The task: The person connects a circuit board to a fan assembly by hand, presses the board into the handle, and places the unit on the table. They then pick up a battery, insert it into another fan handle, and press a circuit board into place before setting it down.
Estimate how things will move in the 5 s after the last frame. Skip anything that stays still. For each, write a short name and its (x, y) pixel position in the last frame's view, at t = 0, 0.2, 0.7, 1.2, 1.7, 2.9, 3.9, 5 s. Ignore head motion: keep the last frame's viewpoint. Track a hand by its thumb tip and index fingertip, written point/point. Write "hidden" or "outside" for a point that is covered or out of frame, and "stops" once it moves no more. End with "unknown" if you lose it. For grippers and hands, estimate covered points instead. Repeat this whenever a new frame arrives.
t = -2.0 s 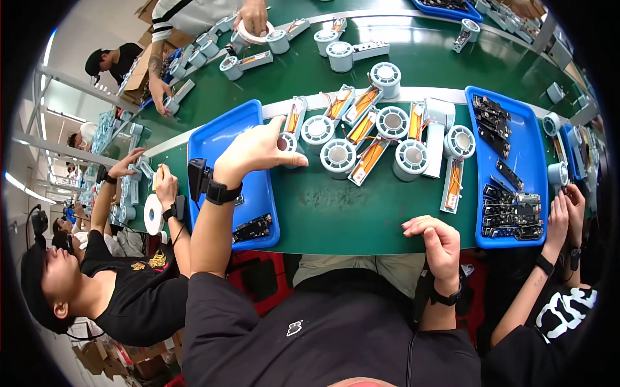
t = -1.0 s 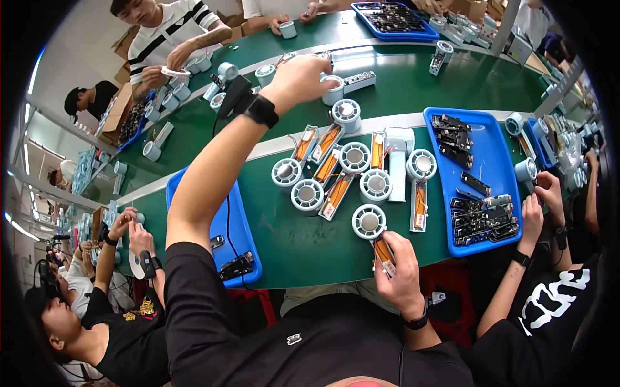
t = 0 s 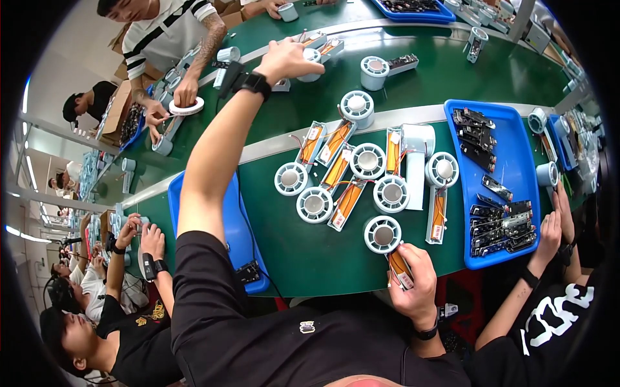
light blue fan assembly: (390, 249) (388, 252) (389, 249) (393, 245) (388, 244) (386, 242) (386, 251) (376, 242)
pair of light blue fan assemblies: (315, 54) (276, 86) (275, 170) (270, 175) stops
light blue fan assembly: (278, 84) (278, 84) (278, 84) (293, 76) (267, 137) (262, 141) stops
black circuit board: hidden hidden hidden hidden hidden (216, 257) (347, 273) (357, 270)
left hand: (318, 73)/(298, 56) (276, 119)/(255, 94) (276, 196)/(268, 164) (285, 90)/(287, 74) (245, 156)/(253, 136) (230, 263)/(227, 253) (341, 296)/(332, 290) (361, 278)/(371, 258)
right hand: (394, 274)/(400, 249) (393, 276)/(400, 250) (394, 273)/(400, 249) (397, 271)/(402, 245) (394, 270)/(399, 244) (383, 274)/(380, 266) (398, 264)/(396, 254) (377, 269)/(378, 264)

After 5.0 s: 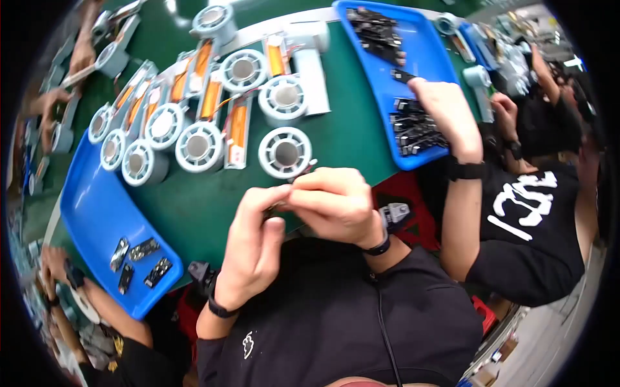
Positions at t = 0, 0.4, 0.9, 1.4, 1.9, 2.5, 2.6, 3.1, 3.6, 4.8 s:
light blue fan assembly: (288, 166) (290, 162) (296, 163) (302, 170) (295, 160) (300, 156) (292, 158) (298, 162) (299, 171) (289, 159)
black circuit board: (276, 208) (274, 205) (276, 198) (279, 190) (286, 199) (295, 198) (292, 203) (289, 203) (287, 204) (279, 196)
left hand: (285, 216)/(288, 187) (272, 208)/(280, 193) (284, 215)/(293, 205) (275, 203)/(277, 180) (291, 208)/(291, 180) (298, 210)/(301, 182) (298, 211)/(302, 185) (296, 205)/(306, 184) (291, 210)/(286, 180) (276, 201)/(286, 178)
right hand: (300, 199)/(299, 192) (288, 204)/(294, 195) (291, 207)/(306, 186) (306, 180)/(302, 173) (304, 189)/(293, 184) (310, 192)/(302, 186) (308, 195)/(300, 188) (303, 204)/(306, 191) (299, 190)/(306, 179) (294, 195)/(296, 189)

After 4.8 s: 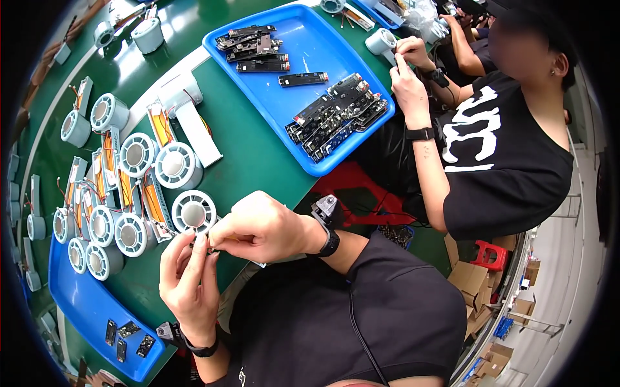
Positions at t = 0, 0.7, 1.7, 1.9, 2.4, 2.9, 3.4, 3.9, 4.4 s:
light blue fan assembly: (199, 218) (202, 225) (203, 231) (202, 236) (204, 242) (229, 246) (222, 238) (184, 238) (200, 228)
black circuit board: (208, 251) (211, 254) (183, 230) (180, 231) (255, 232) (255, 201) (248, 213) (251, 212) (254, 210)
left hand: (211, 255)/(204, 235) (215, 259)/(210, 239) (225, 249)/(212, 231) (225, 253)/(215, 233) (237, 259)/(230, 227) (229, 225)/(229, 219) (220, 231)/(219, 221) (235, 226)/(225, 220) (218, 240)/(212, 224)
right hand: (218, 246)/(213, 243) (222, 247)/(213, 233) (240, 242)/(212, 226) (241, 237)/(215, 219) (250, 252)/(244, 236) (257, 207)/(259, 198) (251, 219)/(240, 209) (260, 214)/(250, 204) (249, 219)/(240, 197)

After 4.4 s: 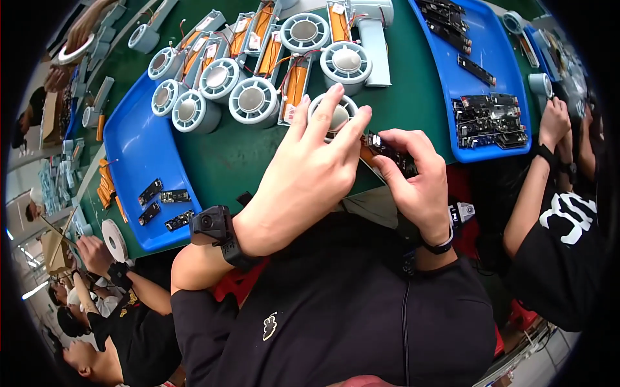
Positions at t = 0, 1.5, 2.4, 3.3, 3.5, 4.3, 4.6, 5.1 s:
light blue fan assembly: (351, 135) (376, 205) outside hidden hidden hidden hidden hidden
black circuit board: (390, 155) (389, 189) hidden hidden hidden hidden hidden hidden
light blue fan assembly: outside outside outside (416, 14) (416, 21) (410, 50) stops
light blue fan assembly: (151, 29) (151, 29) (151, 29) (151, 29) (151, 29) outside (337, 225) (351, 159)
left hand: (342, 160)/(346, 142) (334, 175)/(333, 177) outside (431, 82)/(423, 54) (434, 87)/(417, 54) (226, 3)/outside (304, 217)/(338, 206) (306, 155)/(345, 131)
right hand: (379, 159)/(385, 135) (408, 157)/(389, 146) (399, 159)/(389, 157) (398, 160)/(387, 155) (397, 162)/(390, 156) (400, 158)/(390, 155) (403, 158)/(390, 155) (357, 203)/(365, 158)

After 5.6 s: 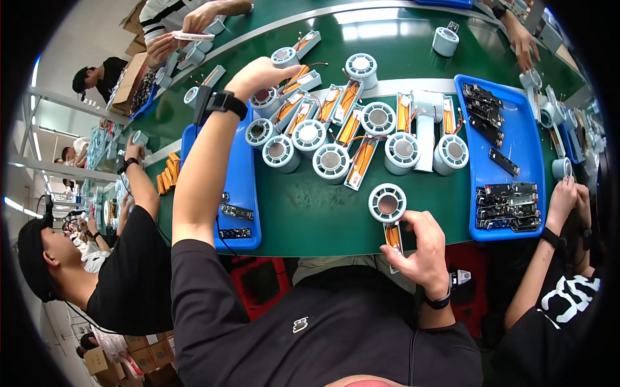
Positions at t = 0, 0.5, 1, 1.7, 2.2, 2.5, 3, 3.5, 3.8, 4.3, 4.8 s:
light blue fan assembly: (389, 219) (393, 216) (389, 216) (405, 214) (400, 216) (397, 218) (392, 219) (389, 219) (390, 221) (392, 215) (382, 217)
orange battery: (298, 74) (317, 70) (299, 68) (152, 172) hidden hidden hidden hidden hidden hidden hidden
light blue fan assembly: (202, 88) (202, 88) (202, 88) (202, 88) (202, 88) (202, 88) (261, 60) (404, 48) (425, 84) (419, 82) (419, 82)
left hand: (297, 68)/(278, 76) (319, 75)/(301, 85) (300, 64)/(289, 65) (157, 173)/(154, 178) (178, 119)/(176, 120) (257, 95)/(245, 98) (262, 71)/(255, 56) (368, 49)/(384, 28) (400, 83)/(417, 72) (323, 179)/(341, 145) (222, 212)/(221, 191)
right hand: (385, 247)/(401, 217) (387, 243)/(402, 215) (386, 242)/(400, 216) (395, 241)/(411, 214) (391, 239)/(408, 216) (389, 240)/(406, 218) (385, 241)/(401, 217) (385, 239)/(399, 216) (383, 241)/(397, 218) (390, 235)/(403, 216) (383, 251)/(377, 247)

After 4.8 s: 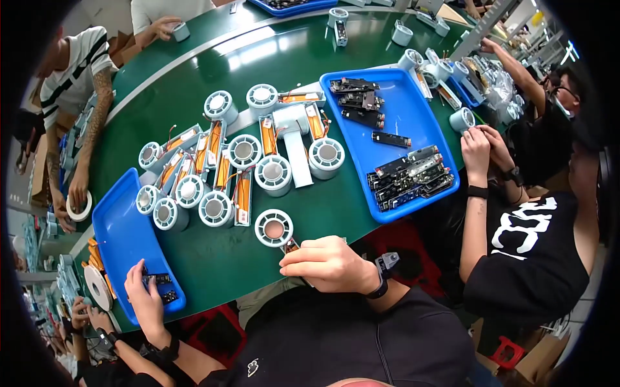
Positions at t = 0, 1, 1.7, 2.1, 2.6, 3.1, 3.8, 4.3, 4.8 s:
light blue fan assembly: (281, 238) (273, 224) (282, 228) (289, 230) (293, 236) (286, 233) (285, 228) (285, 230) (284, 236)
black circuit board: (145, 281) (160, 273) (265, 266) (262, 258) (268, 261) (274, 264) (272, 274) (279, 272) (260, 260)
left hand: (150, 281)/(141, 261) (189, 280)/(186, 268) (267, 269)/(263, 259) (263, 258)/(262, 235) (262, 265)/(270, 242) (275, 274)/(275, 246) (278, 273)/(277, 247) (279, 279)/(281, 258) (267, 268)/(268, 245)
right hand: (298, 268)/(287, 268) (261, 263)/(265, 254) (280, 262)/(275, 255) (288, 254)/(287, 246) (306, 261)/(302, 253) (286, 261)/(281, 253) (288, 257)/(285, 251) (287, 258)/(293, 250) (289, 264)/(295, 241)

